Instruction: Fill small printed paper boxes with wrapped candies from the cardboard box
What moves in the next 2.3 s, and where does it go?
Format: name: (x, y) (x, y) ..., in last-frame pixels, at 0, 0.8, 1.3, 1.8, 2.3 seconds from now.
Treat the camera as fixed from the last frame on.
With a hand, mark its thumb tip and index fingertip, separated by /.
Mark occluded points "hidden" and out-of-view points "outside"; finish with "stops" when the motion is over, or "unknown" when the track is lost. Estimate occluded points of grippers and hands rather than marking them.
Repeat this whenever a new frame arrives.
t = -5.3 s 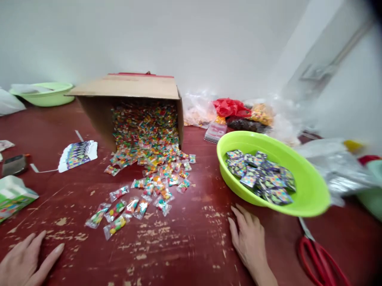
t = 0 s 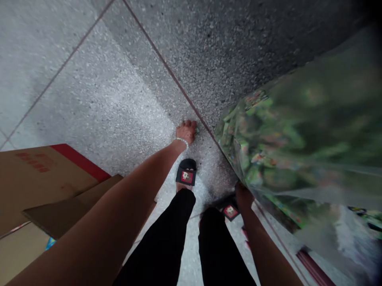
clear plastic bag of green candy boxes: (304, 147) (304, 147) (267, 161) (128, 203) (235, 144)

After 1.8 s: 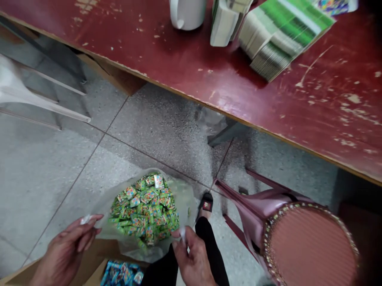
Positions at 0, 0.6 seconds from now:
clear plastic bag of green candy boxes: (145, 213) (175, 174)
left hand: (97, 219)/(96, 217) (115, 175)/(121, 169)
right hand: (170, 241)/(172, 241) (197, 209)/(205, 196)

